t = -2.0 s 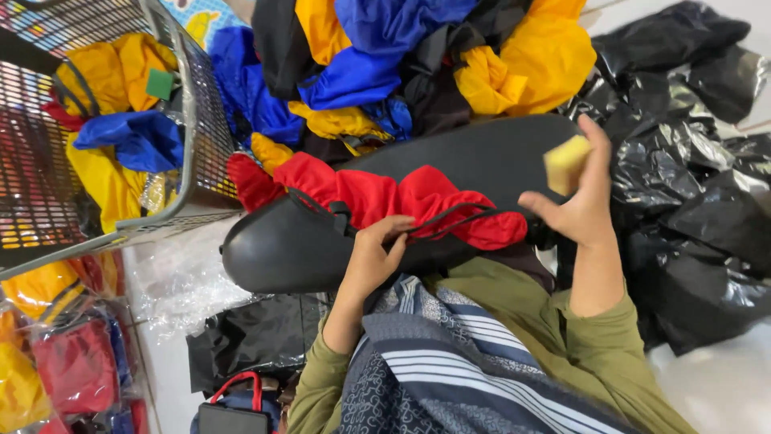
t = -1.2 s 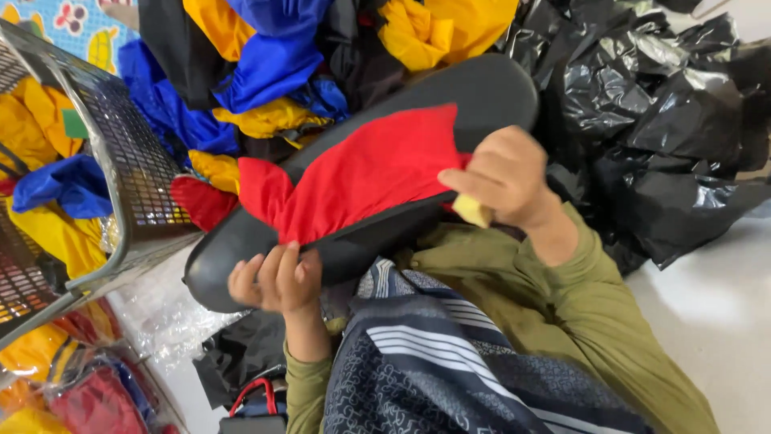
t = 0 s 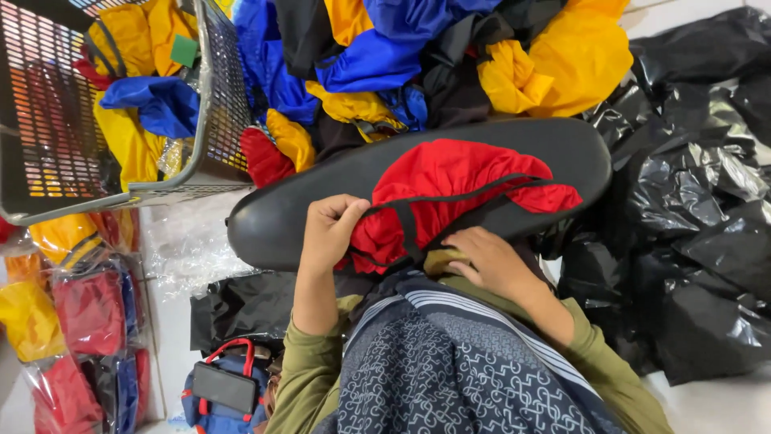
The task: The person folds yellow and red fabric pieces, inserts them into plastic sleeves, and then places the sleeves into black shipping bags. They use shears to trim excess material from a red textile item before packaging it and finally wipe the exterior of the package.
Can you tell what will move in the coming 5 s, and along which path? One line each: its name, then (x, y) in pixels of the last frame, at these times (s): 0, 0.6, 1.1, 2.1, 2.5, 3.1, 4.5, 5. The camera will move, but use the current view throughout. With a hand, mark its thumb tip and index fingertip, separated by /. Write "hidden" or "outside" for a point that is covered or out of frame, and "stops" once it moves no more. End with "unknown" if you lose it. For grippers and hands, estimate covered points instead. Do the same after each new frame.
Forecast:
red fabric cover with black elastic trim: (443, 193) (439, 187) (444, 189) (378, 136) (380, 127) (384, 120) (390, 117) (384, 111)
black-handled scissors: hidden hidden hidden (462, 103) (439, 90) (434, 45) (442, 54) (420, 71)
left hand: (364, 199)/(368, 216) (366, 189)/(374, 202) (406, 210)/(381, 170) (345, 85)/(360, 63) (364, 78)/(380, 52) (381, 67)/(386, 68) (370, 53)/(394, 48) (359, 46)/(384, 46)
right hand: (455, 260)/(449, 241) (539, 289)/(545, 285) (556, 283)/(558, 269) (407, 159)/(450, 42) (397, 95)/(409, 66) (403, 64)/(409, 44) (406, 65)/(414, 47) (381, 89)/(410, 46)

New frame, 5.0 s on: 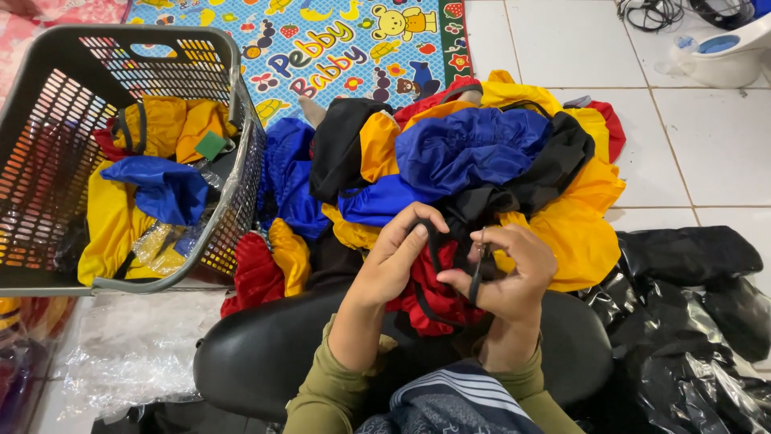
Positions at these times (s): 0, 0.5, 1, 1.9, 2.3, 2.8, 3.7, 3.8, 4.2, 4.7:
red fabric cover with black elastic trim: (434, 289) (429, 285) (420, 264) (416, 262) (420, 262) (420, 263) (408, 242) (406, 242) (402, 242) (422, 257)
black-handled scissors: (479, 263) (459, 261) (443, 261) (438, 254) (443, 255) (446, 259) (451, 269) (451, 269) (449, 272) (468, 259)
left hand: (422, 224)/(446, 229) (412, 216)/(424, 218) (390, 215)/(407, 219) (385, 218)/(400, 220) (403, 218)/(413, 223) (409, 223)/(420, 226) (407, 231)/(423, 230) stops
right hand: (436, 269)/(472, 236) (432, 275)/(461, 253) (455, 272)/(444, 248) (457, 268)/(438, 245) (455, 265)/(437, 242) (428, 271)/(444, 251) (419, 299)/(445, 265) (420, 301)/(444, 266) (416, 289)/(442, 273) (433, 268)/(454, 254)

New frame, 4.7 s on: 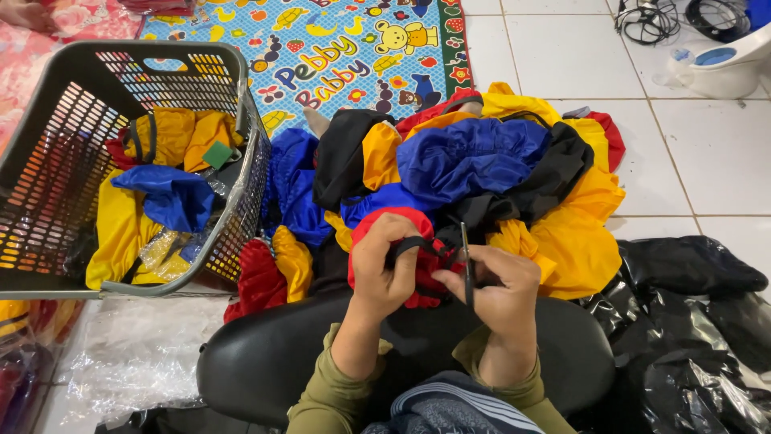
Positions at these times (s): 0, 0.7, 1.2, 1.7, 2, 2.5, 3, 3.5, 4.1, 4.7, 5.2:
red fabric cover with black elastic trim: (422, 263) (432, 293) (433, 290) (417, 290) (416, 288) (422, 352) (419, 357) (415, 359) (423, 361) (442, 367) (442, 361)
black-handled scissors: (467, 265) (495, 269) (467, 272) (446, 270) (439, 274) (478, 343) (485, 364) (484, 360) (484, 358) (497, 362) (502, 356)
left hand: (413, 236)/(420, 239) (423, 241)/(419, 256) (429, 243)/(422, 260) (411, 243)/(407, 256) (409, 251)/(404, 265) (438, 309)/(428, 325) (433, 313)/(420, 340) (425, 311)/(410, 342) (434, 314)/(416, 345) (456, 316)/(441, 347) (456, 315)/(441, 343)
right hand: (434, 274)/(454, 261) (451, 276)/(467, 261) (443, 284)/(470, 264) (426, 280)/(448, 261) (428, 278)/(447, 268) (442, 351)/(476, 320) (466, 357)/(495, 347) (467, 360)/(495, 351) (466, 361)/(496, 351) (480, 371)/(517, 355) (485, 360)/(516, 348)

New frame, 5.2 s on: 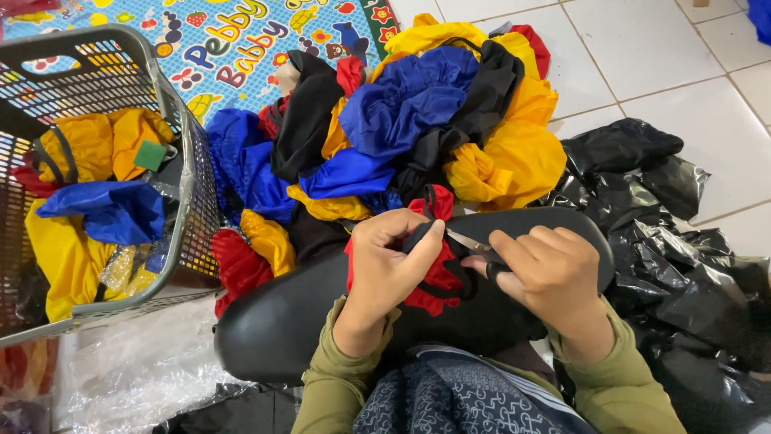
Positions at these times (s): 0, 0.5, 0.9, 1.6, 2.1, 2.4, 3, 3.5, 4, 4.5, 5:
red fabric cover with black elastic trim: (436, 268) (428, 257) (415, 252) (362, 249) (407, 256) (396, 246) (375, 230) (393, 176) (393, 189) (398, 191) (395, 198)
black-handled scissors: (487, 252) (544, 239) (489, 215) (473, 200) (426, 192) (432, 202) (456, 202) (455, 178) (465, 179) (477, 166) (463, 167)
left hand: (439, 224)/(431, 252) (419, 206)/(417, 231) (400, 211)/(398, 234) (240, 210)/(225, 220) (418, 232)/(390, 158) (394, 213)/(392, 198) (296, 196)/(277, 199) (422, 184)/(426, 163) (373, 181)/(386, 187) (367, 176)/(382, 179) (413, 191)/(413, 179)
right hand: (473, 261)/(496, 241) (497, 233)/(517, 222) (454, 220)/(466, 195) (444, 232)/(443, 207) (400, 229)/(400, 206) (409, 236)/(405, 209) (436, 215)/(432, 194) (421, 179)/(435, 161) (430, 191)/(441, 171) (445, 196)/(451, 180) (424, 191)/(431, 159)

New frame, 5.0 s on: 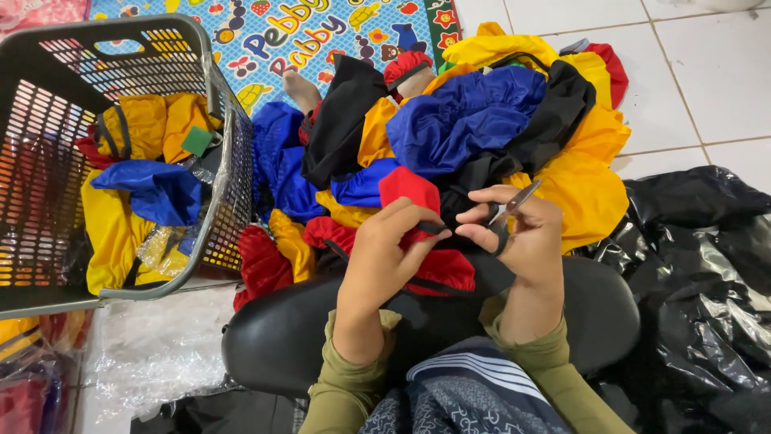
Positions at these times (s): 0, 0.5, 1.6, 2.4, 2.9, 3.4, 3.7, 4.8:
red fabric cover with black elastic trim: (422, 241) (394, 210) (420, 264) (419, 232) (418, 243) (422, 268) (431, 273) (440, 266)
black-handled scissors: (504, 217) (440, 224) (521, 208) (511, 217) (459, 231) (504, 236) (523, 227) (511, 245)
left hand: (443, 236)/(445, 224) (432, 226)/(429, 231) (351, 202)/(351, 218) (421, 212)/(422, 210) (401, 203)/(410, 221) (389, 204)/(390, 228) (393, 214)/(395, 226) (473, 269)/(472, 224)
right hand: (455, 235)/(469, 202) (424, 217)/(426, 194) (479, 237)/(480, 210) (455, 231)/(478, 199) (424, 237)/(444, 202) (462, 261)/(467, 234) (488, 250)/(493, 235) (464, 266)/(492, 188)

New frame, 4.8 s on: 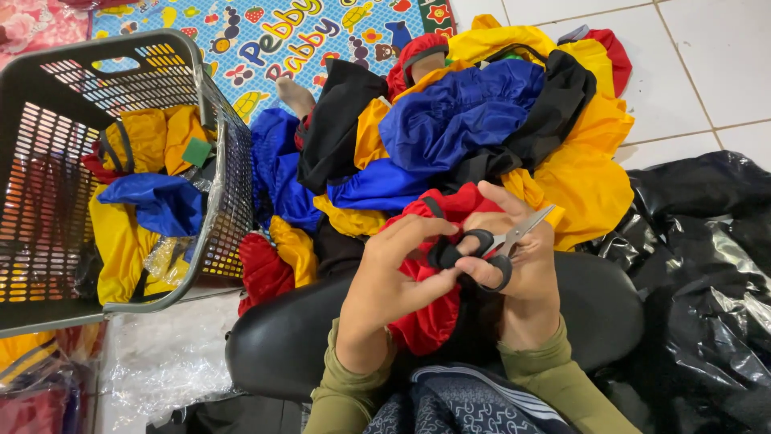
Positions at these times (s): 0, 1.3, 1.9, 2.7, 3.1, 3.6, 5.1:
red fabric cover with black elastic trim: (431, 268) (433, 276) (419, 272) (416, 271) (419, 271) (429, 275) (425, 289)
black-handled scissors: (504, 244) (479, 254) (460, 256) (456, 246) (464, 240) (459, 254) (469, 268)
left hand: (464, 270)/(461, 225) (409, 241)/(411, 226) (409, 236)/(409, 222) (411, 234)/(412, 221) (417, 238)/(417, 222) (406, 240)/(407, 233) (403, 244)/(403, 242)
right hand: (457, 266)/(482, 186) (447, 272)/(462, 236) (452, 269)/(464, 245) (455, 254)/(462, 240) (461, 246)/(464, 232) (470, 264)/(460, 236) (436, 305)/(469, 262)

